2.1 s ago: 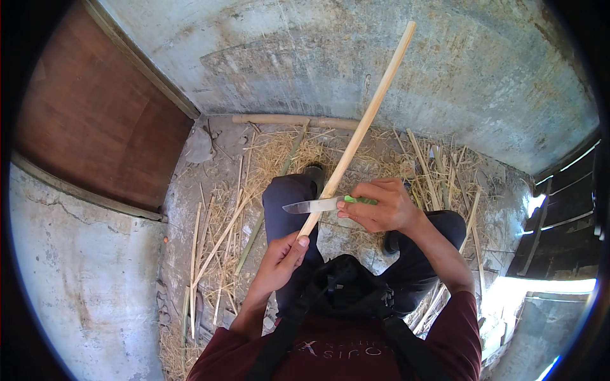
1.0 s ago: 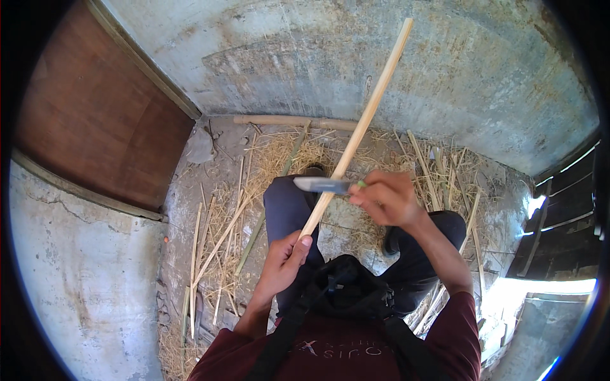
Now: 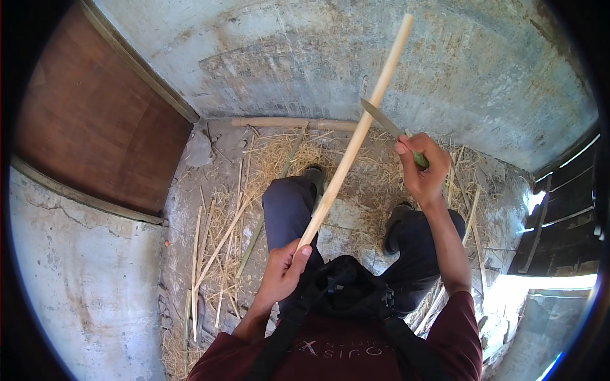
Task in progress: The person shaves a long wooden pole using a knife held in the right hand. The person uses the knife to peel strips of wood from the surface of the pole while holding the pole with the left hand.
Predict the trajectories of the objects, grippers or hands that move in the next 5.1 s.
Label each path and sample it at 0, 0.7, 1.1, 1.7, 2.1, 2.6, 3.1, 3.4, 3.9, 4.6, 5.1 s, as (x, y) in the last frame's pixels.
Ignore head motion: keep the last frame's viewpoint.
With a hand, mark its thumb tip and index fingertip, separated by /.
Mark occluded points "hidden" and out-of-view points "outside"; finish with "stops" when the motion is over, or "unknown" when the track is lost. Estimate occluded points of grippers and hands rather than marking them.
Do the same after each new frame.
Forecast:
long pale wooden pole: (359, 135) (379, 129) (376, 128) (375, 126) (376, 126) (377, 126) (378, 125) (373, 127) (368, 129) (371, 136) (363, 140)
knife with green handle: (395, 131) (341, 197) (340, 197) (340, 194) (341, 192) (342, 189) (344, 188) (347, 184) (362, 166) (350, 181) (358, 169)
left hand: (308, 247)/(308, 259) (314, 237)/(319, 243) (315, 237)/(318, 242) (314, 237)/(316, 242) (315, 236)/(316, 241) (314, 235)/(316, 240) (314, 234)/(316, 239) (312, 236)/(313, 241) (306, 239)/(309, 246) (313, 240)/(312, 249) (307, 243)/(305, 251)
right hand: (392, 149)/(397, 150) (348, 211)/(355, 200) (347, 211)/(353, 201) (346, 206)/(354, 197) (347, 204)/(355, 196) (349, 201)/(357, 193) (350, 198)/(358, 189) (354, 192)/(361, 187) (367, 178)/(377, 176) (355, 192)/(366, 187) (365, 179)/(375, 177)

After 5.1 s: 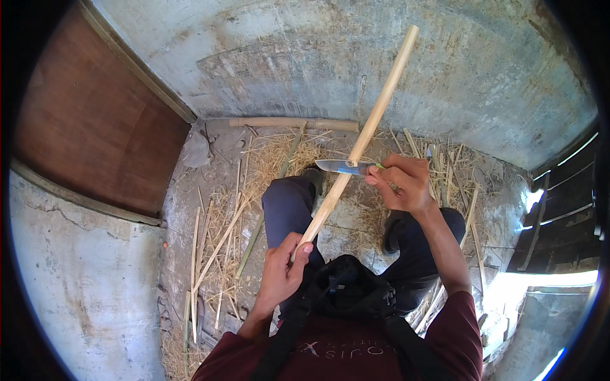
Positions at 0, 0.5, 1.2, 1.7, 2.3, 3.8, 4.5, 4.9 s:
long pale wooden pole: (364, 140) (356, 154) (382, 159) (384, 150) (365, 124) (371, 130) stops
knife with green handle: (359, 169) (408, 123) (406, 127) (389, 143) (345, 198) (352, 192) (348, 195) (352, 190)
left hand: (309, 244)/(307, 251) (300, 254)/(299, 261) (322, 252)/(319, 253) (348, 215)/(349, 216) (331, 203)/(340, 219) (339, 212)/(341, 226) (351, 215)/(354, 210) (345, 214)/(346, 217)
right hand: (367, 178)/(377, 177) (410, 131)/(417, 131) (391, 144)/(405, 127) (383, 154)/(395, 139) (357, 205)/(361, 200) (359, 201)/(367, 195) (356, 208)/(361, 199) (359, 202)/(367, 194)

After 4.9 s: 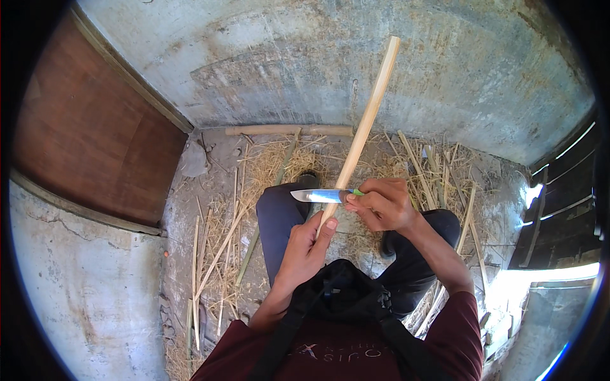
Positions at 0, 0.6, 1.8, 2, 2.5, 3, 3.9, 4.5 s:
long pale wooden pole: (361, 137) (359, 141) (367, 170) (366, 171) (362, 178) (360, 177) (337, 178) (349, 175)
knife with green handle: (339, 196) (359, 173) (379, 154) (378, 152) (413, 125) (413, 126) (439, 122) (340, 178)
left hand: (333, 220)/(336, 222) (329, 225)/(329, 237) (324, 243)/(313, 256) (323, 245)/(313, 257) (318, 252)/(310, 262) (314, 251)/(306, 260) (300, 250)/(296, 261) (316, 243)/(311, 244)
right hand: (347, 208)/(353, 200) (365, 180)/(375, 180) (381, 166)/(396, 165) (383, 165)/(397, 163) (416, 133)/(425, 137) (410, 134)/(418, 137) (427, 126)/(438, 118) (344, 186)/(342, 172)

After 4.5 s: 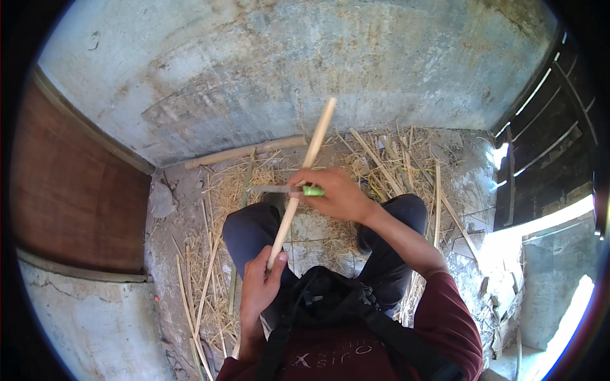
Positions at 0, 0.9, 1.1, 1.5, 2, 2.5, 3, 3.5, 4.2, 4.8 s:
long pale wooden pole: (299, 185) (317, 157) (321, 147) (338, 146) (337, 145) (338, 144) (338, 151) (319, 159) (324, 145) (325, 146)
knife with green handle: (290, 190) (341, 157) (305, 212) (297, 245) (294, 248) (297, 245) (301, 244) (390, 143) (289, 245) (289, 247)
left hand: (285, 256)/(281, 258) (274, 255)/(278, 262) (278, 257)/(285, 268) (284, 266)/(295, 274) (285, 267)/(296, 279) (285, 266)/(292, 281) (284, 267)/(289, 286) (272, 273)/(279, 290) (282, 264)/(295, 271) (289, 264)/(292, 265)
right hand: (296, 196)/(291, 183) (338, 170)/(347, 147) (315, 224)/(319, 207) (305, 258)/(305, 247) (301, 261)/(303, 253) (302, 256)/(305, 248) (306, 253)/(311, 247) (384, 164)/(386, 168) (298, 259)/(296, 248) (299, 257)/(297, 248)

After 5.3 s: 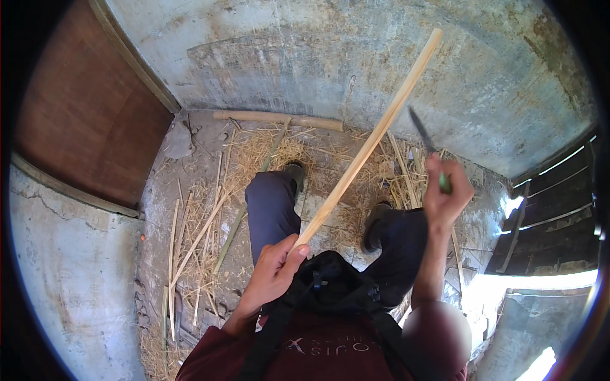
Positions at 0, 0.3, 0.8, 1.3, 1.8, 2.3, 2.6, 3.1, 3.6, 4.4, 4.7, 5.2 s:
long pale wooden pole: (374, 141) (364, 135) (382, 141) (393, 152) (388, 149) (382, 149) (378, 147) (367, 180) (362, 143) (379, 155) (380, 169) (383, 151)
knife with green handle: (430, 149) (414, 167) (333, 213) (341, 217) (338, 215) (332, 222) (335, 216) (351, 201) (365, 195) (337, 217) (362, 189) (343, 214)
left hand: (310, 246)/(301, 257) (309, 236)/(301, 249) (320, 233)/(317, 245) (322, 237)/(317, 246) (317, 236)/(311, 246) (320, 238)/(314, 244) (317, 235)/(312, 241) (309, 237)/(298, 240) (304, 230)/(298, 244) (315, 237)/(307, 245) (317, 240)/(308, 249) (320, 242)/(312, 253)
right hand: (420, 167)/(423, 172) (406, 180)/(414, 184) (337, 226)/(342, 220) (345, 226)/(352, 223) (342, 229)/(351, 223) (335, 233)/(342, 228) (340, 226)/(346, 221) (379, 204)/(381, 204) (366, 210)/(372, 204) (344, 227)/(353, 227) (367, 205)/(371, 202) (346, 230)/(353, 219)

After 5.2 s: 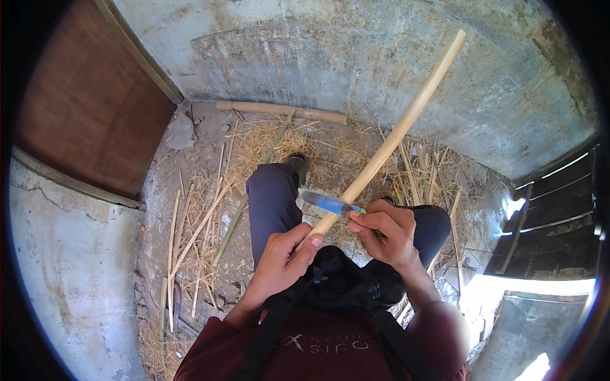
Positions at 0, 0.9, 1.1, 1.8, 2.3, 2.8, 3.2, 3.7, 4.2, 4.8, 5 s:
long pale wooden pole: (389, 146) (400, 156) (399, 157) (399, 155) (401, 157) (386, 154) (399, 161) (387, 167) (385, 160) (392, 171) (379, 164)
knife with green handle: (346, 210) (351, 218) (343, 222) (348, 219) (358, 218) (383, 198) (378, 196) (458, 136) (401, 169) (467, 125) (453, 128)
left hand: (321, 238)/(313, 249) (322, 250)/(316, 256) (329, 249)/(320, 252) (327, 248)/(317, 251) (324, 250)/(313, 253) (312, 251)/(300, 261) (318, 256)/(306, 262) (309, 260)/(294, 268) (319, 247)/(303, 256) (308, 258)/(296, 266) (308, 252)/(296, 261)
right hand: (348, 226)/(356, 215) (352, 231)/(362, 222) (345, 236)/(354, 228) (349, 231)/(359, 223) (361, 224)/(372, 218) (379, 209)/(389, 204) (377, 206)/(389, 201) (455, 145)/(459, 153) (405, 180)/(414, 176) (463, 135)/(465, 139) (452, 136)/(455, 137)

